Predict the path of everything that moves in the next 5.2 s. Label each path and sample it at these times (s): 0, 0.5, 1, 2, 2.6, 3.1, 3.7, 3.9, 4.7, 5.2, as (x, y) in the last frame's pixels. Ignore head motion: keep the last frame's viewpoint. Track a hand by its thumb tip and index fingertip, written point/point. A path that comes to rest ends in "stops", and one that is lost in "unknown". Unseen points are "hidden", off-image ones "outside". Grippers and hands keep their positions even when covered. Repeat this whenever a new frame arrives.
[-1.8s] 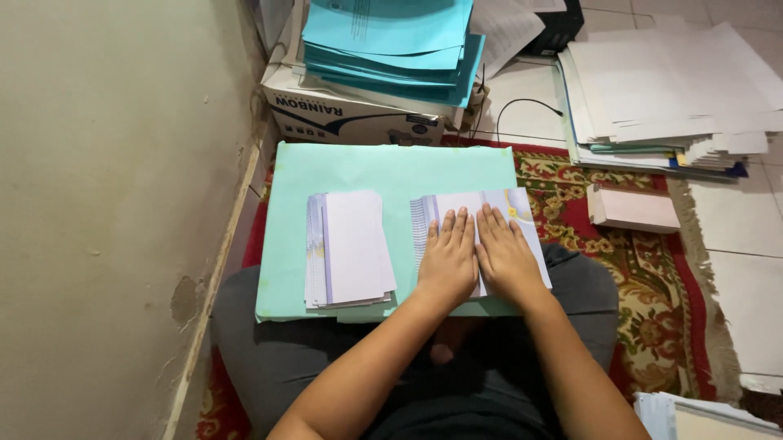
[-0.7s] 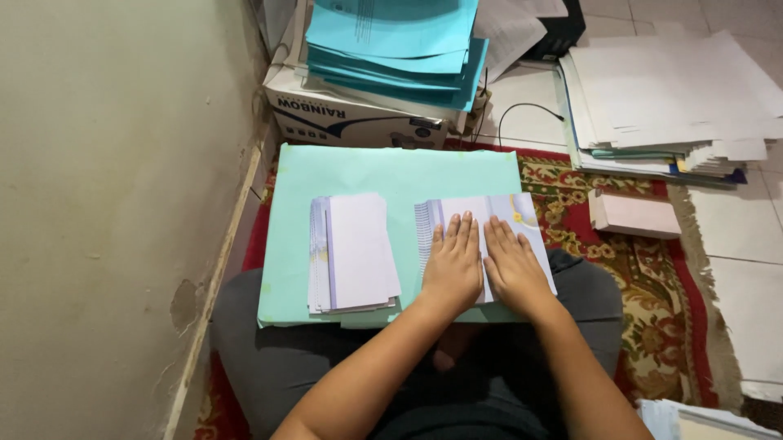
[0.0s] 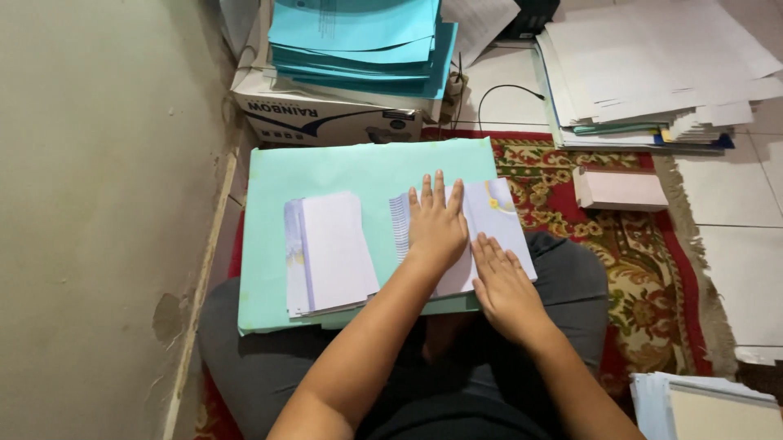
lavender and gold folding card: (444, 241) (444, 239) (445, 239) (445, 241) (446, 241) (419, 242) (328, 249) stops
lavender and gold folding card: hidden hidden hidden hidden hidden (461, 249) (455, 238) (459, 238) (446, 237) (428, 240)
left hand: (459, 213)/(459, 183) (451, 214)/(445, 182) (454, 216)/(447, 182) (466, 243)/(460, 209) (468, 309)/(476, 262) (421, 279)/(437, 264) (449, 279)/(455, 242) (476, 268)/(461, 222) (476, 249)/(463, 223) (442, 249)/(423, 199)
right hand: (475, 280)/(473, 240) (472, 262)/(467, 225) (460, 219)/(452, 186) (472, 239)/(465, 207) (479, 213)/(474, 185) (480, 213)/(474, 190) (477, 214)/(473, 208) (479, 217)/(474, 212) (505, 249)/(474, 230) (471, 268)/(462, 256)

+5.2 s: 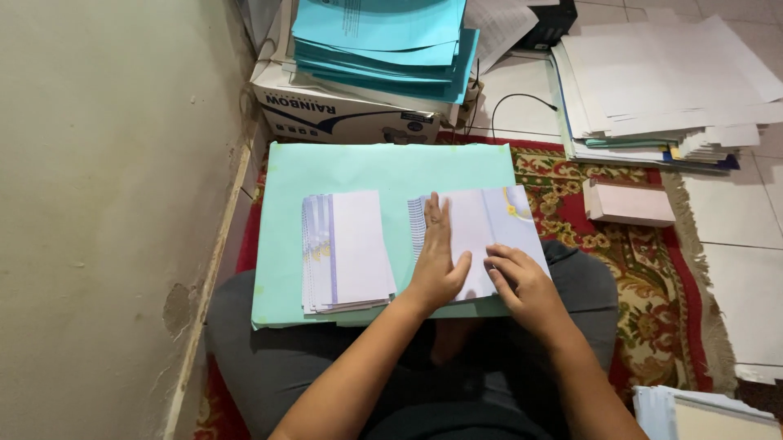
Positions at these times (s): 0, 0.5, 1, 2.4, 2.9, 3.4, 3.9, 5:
left hand: (465, 254)/(450, 202) (475, 263)/(475, 224) (471, 240)/(469, 201) (470, 233)/(464, 197) (470, 234)/(465, 196) (469, 233)/(465, 196) (479, 212)/(479, 186) (471, 216)/(467, 183)
right hand: (493, 275)/(483, 263) (493, 256)/(477, 221) (493, 251)/(477, 212) (497, 248)/(485, 213) (501, 272)/(484, 236) (490, 224)/(473, 187) (500, 280)/(487, 240) (496, 267)/(485, 227)

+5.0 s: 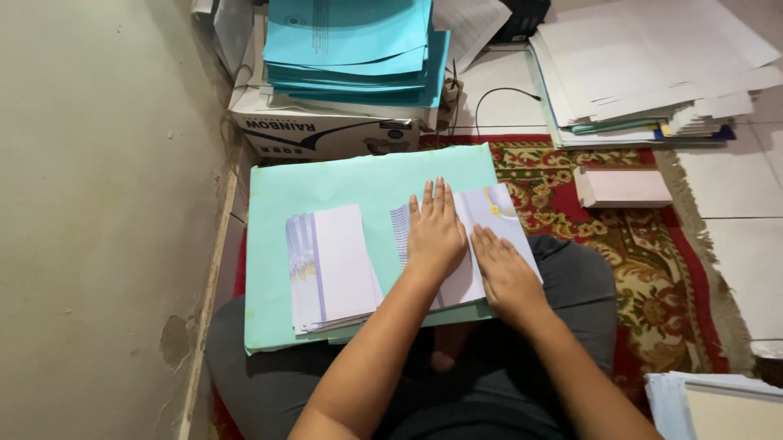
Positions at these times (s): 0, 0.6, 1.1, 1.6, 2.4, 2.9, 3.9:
lavender and gold folding card: (443, 251) (429, 279) (337, 260) (332, 265) stops
left hand: (455, 221)/(448, 188) (445, 351)/(466, 288) (370, 301)/(376, 266) (446, 306)/(461, 283) (474, 283)/(482, 247) (468, 274)/(473, 253) (464, 265)/(470, 253)
right hand: (485, 269)/(470, 231) (491, 261)/(499, 227) (534, 377)/(533, 412) outside (518, 263)/(534, 239) (495, 287)/(476, 265) (513, 290)/(516, 246)

